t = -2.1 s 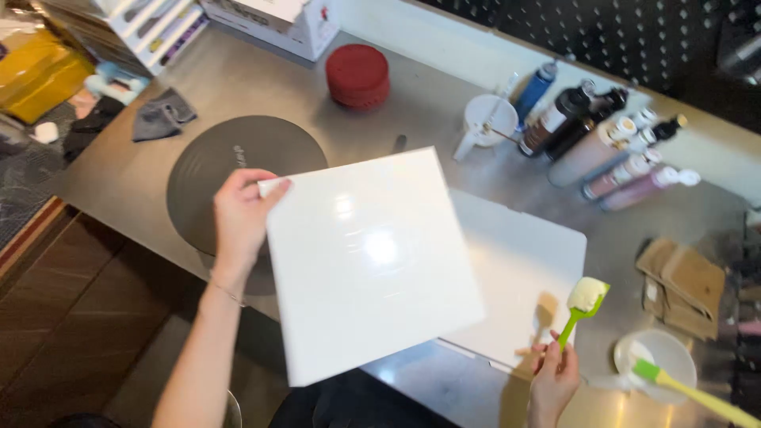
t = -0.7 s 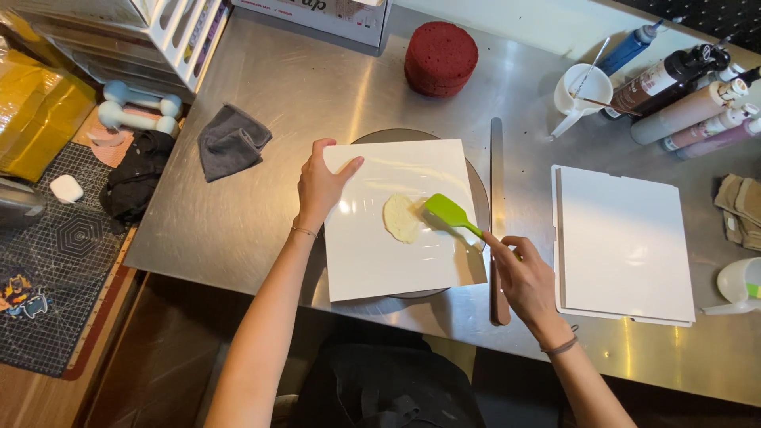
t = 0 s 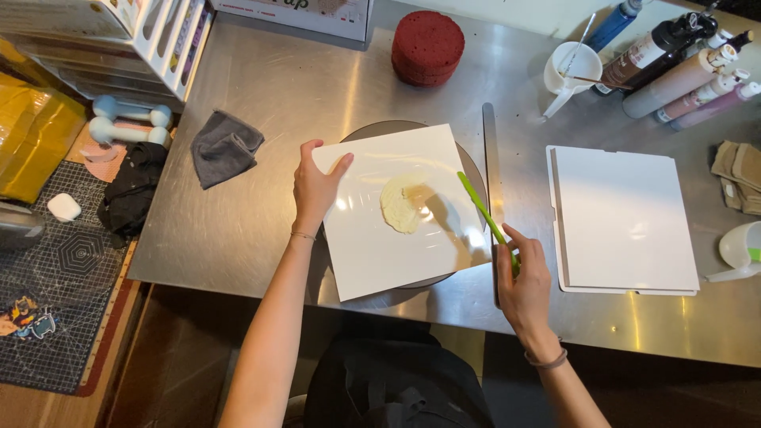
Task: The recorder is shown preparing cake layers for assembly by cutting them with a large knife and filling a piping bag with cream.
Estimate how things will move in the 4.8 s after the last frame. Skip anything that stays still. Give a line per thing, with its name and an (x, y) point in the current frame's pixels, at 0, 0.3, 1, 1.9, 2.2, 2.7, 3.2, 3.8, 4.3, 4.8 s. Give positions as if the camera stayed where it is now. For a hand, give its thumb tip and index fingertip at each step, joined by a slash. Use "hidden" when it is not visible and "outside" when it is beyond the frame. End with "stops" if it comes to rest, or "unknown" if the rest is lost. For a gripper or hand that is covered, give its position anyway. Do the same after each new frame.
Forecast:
white square cake board: (400, 212) (394, 213) (405, 210) (408, 211) (407, 218) (406, 219) (404, 222) (666, 372) outside outside
green silicone spatula: (485, 214) (457, 241) (436, 247) (452, 240) (440, 239) (450, 200) (458, 250) outside outside outside
translucent measuring cup: (742, 250) (742, 250) (742, 250) (742, 250) (742, 250) (742, 250) (742, 250) (742, 250) outside outside
yellow-green pastry brush: (755, 254) (755, 254) (755, 254) (755, 254) (755, 254) (755, 254) (755, 254) (755, 254) outside outside
grey cake turntable: (402, 204) (400, 206) (404, 204) (407, 205) (407, 214) (409, 216) (406, 217) (441, 223) stops
left hand: (351, 158)/(321, 144) (335, 163)/(311, 157) (328, 239)/(315, 234) (341, 254)/(328, 251) (340, 254)/(326, 254) (335, 229)/(325, 234) (327, 207)/(319, 205) (607, 286)/(586, 270) outside/(739, 285) outside/(752, 253)
right hand: (497, 248)/(500, 227) (474, 283)/(476, 263) (452, 292)/(455, 272) (488, 285)/(481, 255) (472, 278)/(462, 246) (484, 233)/(474, 208) (490, 289)/(479, 268) outside outside outside

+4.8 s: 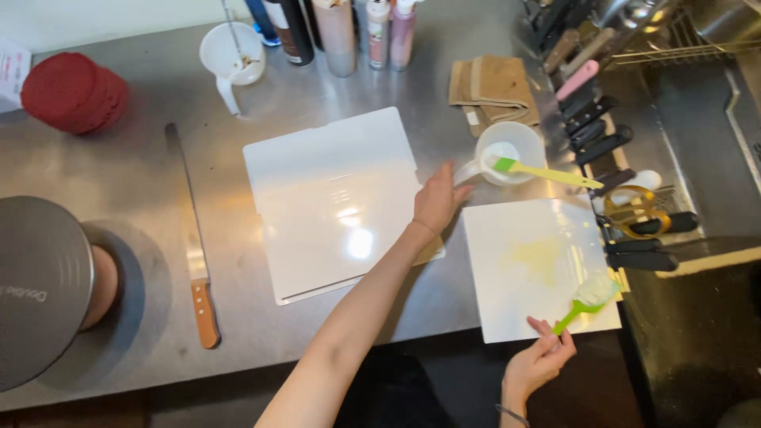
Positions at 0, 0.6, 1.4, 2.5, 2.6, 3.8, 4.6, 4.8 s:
white square cake board: (541, 269) (557, 264) stops
green silicone spatula: (579, 308) (439, 208) (397, 137) (336, 208) (325, 211) (341, 227) (426, 261) (473, 247)
white cake board with notched base: (339, 202) (333, 199) (357, 223) (360, 233) stops
left hand: (467, 188)/(445, 173) (287, 267)/(254, 249) (439, 254)/(459, 258) (298, 308)/(274, 264) (295, 312)/(272, 263) (286, 312)/(262, 261) (299, 321)/(271, 275) (301, 314)/(273, 288)
right hand: (549, 332)/(551, 324) (425, 239)/(431, 234) (406, 190)/(403, 179) (354, 240)/(353, 222) (342, 241)/(340, 220) (355, 263)/(353, 242) (426, 310)/(431, 290) (472, 292)/(473, 275)

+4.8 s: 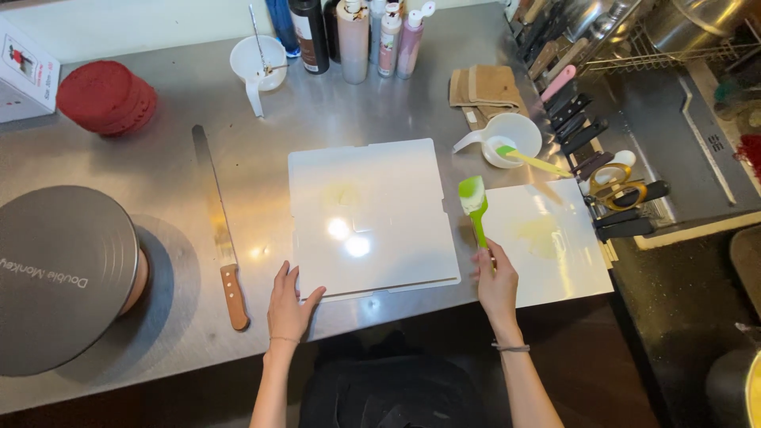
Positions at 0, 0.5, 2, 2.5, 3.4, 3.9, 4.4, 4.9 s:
green silicone spatula: (476, 214) (505, 110) hidden hidden hidden hidden hidden hidden
left hand: (323, 289)/(295, 268) (302, 284)/(283, 265) outside outside unknown
right hand: (478, 252)/(477, 240) (500, 145)/(511, 136) outside unknown

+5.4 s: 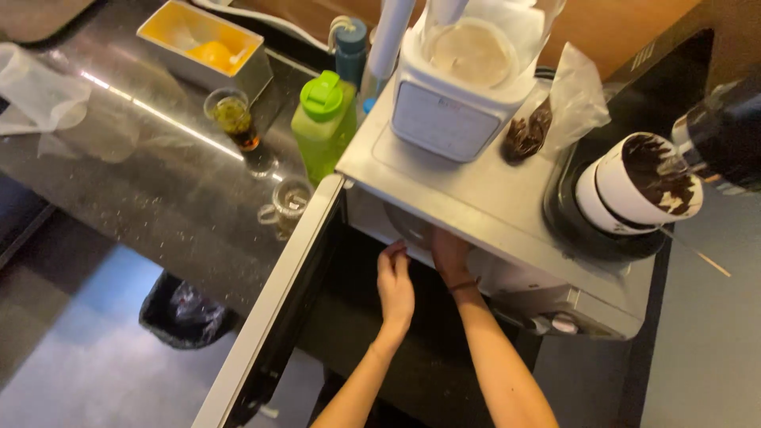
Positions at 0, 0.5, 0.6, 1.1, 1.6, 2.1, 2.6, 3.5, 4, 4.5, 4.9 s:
microwave door: (276, 309) (276, 309) (276, 309) (276, 309) (38, 221) (127, 215) (326, 182) hidden hidden hidden hidden
large red velvet cake: hidden hidden hidden (444, 279) outside outside outside outside hidden hidden outside
clear plastic wrap: hidden hidden hidden (383, 315) (197, 348) outside outside outside hidden hidden outside
left hand: (401, 255)/(405, 246) (412, 217)/(419, 212) (416, 216)/(426, 210) (378, 272)/(398, 264) (83, 422)/(137, 378) outside outside outside unknown
right hand: (437, 229)/(439, 218) (444, 253)/(445, 245) (444, 253)/(446, 245) (406, 338)/(418, 328) (27, 257)/(19, 224) (117, 295)/(150, 256) (368, 209)/(412, 188) outside unknown

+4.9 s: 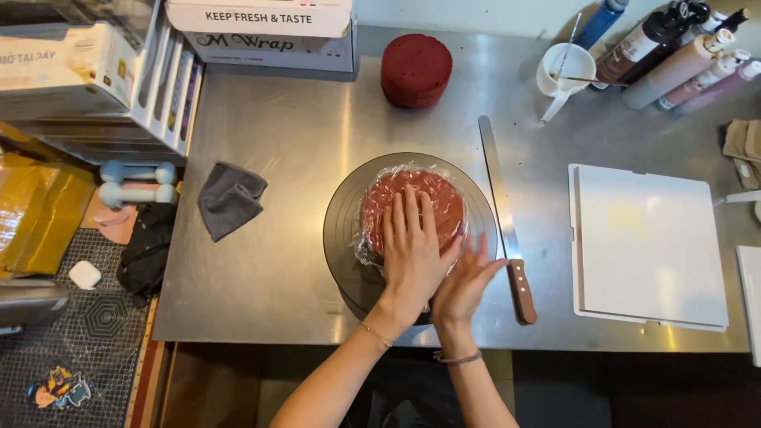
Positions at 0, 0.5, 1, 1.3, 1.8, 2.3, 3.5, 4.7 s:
large red velvet cake: (411, 212) (436, 212) stops
clear plastic wrap: (407, 208) (428, 211) (528, 345) outside outside hidden hidden hidden
long wooden-handled knife: (505, 221) (505, 221) (505, 221) (505, 221) (505, 221) (505, 221) (532, 225) (474, 231)
left hand: (460, 238)/(421, 192) (478, 260)/(452, 222) (518, 347)/(516, 337) outside outside outside (455, 221)/(465, 188) (435, 197)/(447, 172)
right hand: (504, 259)/(482, 228) (463, 171)/(468, 171) (593, 417)/(583, 412) outside outside outside (528, 316)/(503, 318) (474, 310)/(448, 319)

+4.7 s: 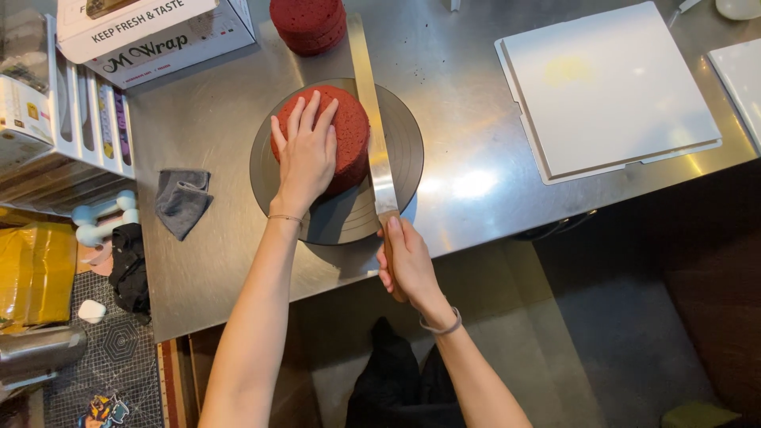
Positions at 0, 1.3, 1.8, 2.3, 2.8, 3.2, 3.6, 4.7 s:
long wooden-handled knife: (376, 149) (371, 219) (363, 228) (359, 196) (344, 202) (349, 218) (345, 230) (328, 225)
left hand: (333, 131)/(335, 103) (312, 135)/(269, 121) (299, 136)/(259, 136) (282, 139)/(273, 126) (273, 154)/(257, 145) (262, 145)/(270, 124) (254, 159)/(263, 132) (237, 171)/(264, 133)
right hand: (395, 222)/(381, 240) (397, 284)/(382, 302) (395, 299)/(379, 318) (390, 258)/(377, 282) (379, 269)/(366, 291) (378, 279)/(369, 292) (373, 294)/(361, 297) (352, 290)/(344, 295)

